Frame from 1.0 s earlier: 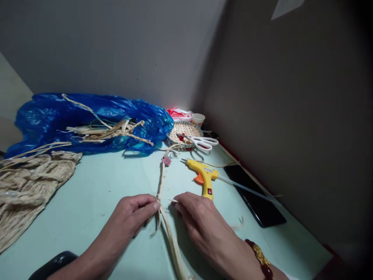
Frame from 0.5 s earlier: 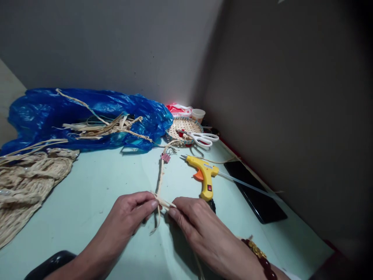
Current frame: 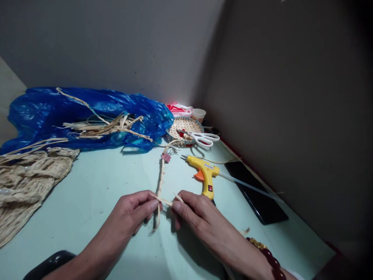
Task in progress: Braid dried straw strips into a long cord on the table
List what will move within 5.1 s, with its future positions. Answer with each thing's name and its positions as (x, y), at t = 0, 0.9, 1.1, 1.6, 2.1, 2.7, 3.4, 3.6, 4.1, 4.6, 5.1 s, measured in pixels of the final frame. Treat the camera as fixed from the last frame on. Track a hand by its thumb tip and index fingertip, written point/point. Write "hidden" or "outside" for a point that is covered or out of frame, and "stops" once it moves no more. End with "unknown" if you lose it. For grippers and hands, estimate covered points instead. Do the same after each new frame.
right hand: (176, 201)/(180, 223) (180, 203)/(178, 224) (176, 208)/(180, 231) (170, 219)/(178, 236) (170, 216)/(171, 235) (173, 227)/(176, 234) (167, 231)/(176, 246) (169, 213)/(175, 225) (168, 203)/(170, 219) (166, 245)/(155, 237) (159, 230)/(160, 225)

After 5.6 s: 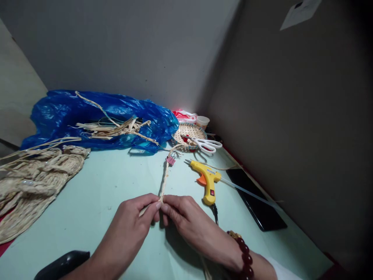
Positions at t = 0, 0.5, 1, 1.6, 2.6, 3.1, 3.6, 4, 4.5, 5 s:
left hand: (164, 201)/(162, 219) (162, 206)/(159, 225) (160, 227)/(164, 236) (173, 204)/(171, 213) (170, 206)/(162, 220) (169, 208)/(162, 220) (169, 210)/(170, 222) (164, 211)/(164, 223) (169, 230)/(169, 245) (165, 214)/(157, 229)
right hand: (164, 204)/(160, 223) (164, 201)/(159, 222) (168, 205)/(175, 222) (171, 199)/(170, 222) (177, 233)/(169, 232) (165, 234)/(165, 233) (168, 210)/(163, 228) (167, 209)/(173, 229) (165, 212)/(161, 228) (167, 214)/(162, 231)

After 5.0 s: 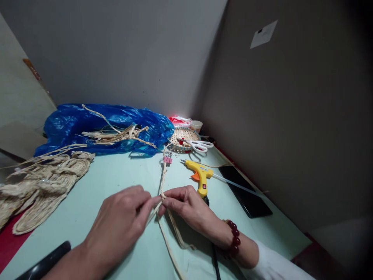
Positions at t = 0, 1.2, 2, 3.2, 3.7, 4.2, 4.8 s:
braided straw cord: (161, 188) (164, 193) (160, 194) (168, 191) (166, 193) (167, 195) (160, 195)
left hand: (161, 202)/(154, 216) (168, 202)/(163, 214) (164, 205)/(162, 217) unknown
right hand: (162, 201)/(158, 216) (174, 204)/(175, 212) (164, 203)/(164, 218) (167, 204)/(162, 208) (169, 207)/(161, 206) (172, 212)/(175, 218) (157, 248)/(158, 247)

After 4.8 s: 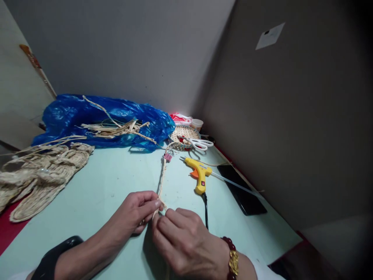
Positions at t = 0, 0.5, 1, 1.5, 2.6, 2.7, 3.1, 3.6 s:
right hand: (157, 239)/(157, 238) (159, 201)/(159, 211) (162, 201)/(159, 212) (163, 199)/(159, 209) (164, 198)/(158, 212) (166, 202)/(164, 217) (167, 206)/(168, 217) (164, 226)/(156, 221)

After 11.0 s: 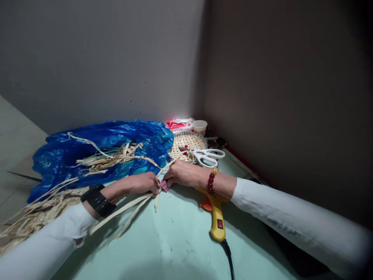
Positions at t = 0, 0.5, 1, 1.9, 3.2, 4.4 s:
left hand: (167, 192)/(153, 194) (164, 188)/(160, 189) unknown
right hand: (166, 185)/(169, 187) (167, 185)/(170, 186) (166, 185)/(168, 186) (168, 185)/(165, 187) (161, 185)/(164, 180) (164, 192)/(164, 184)

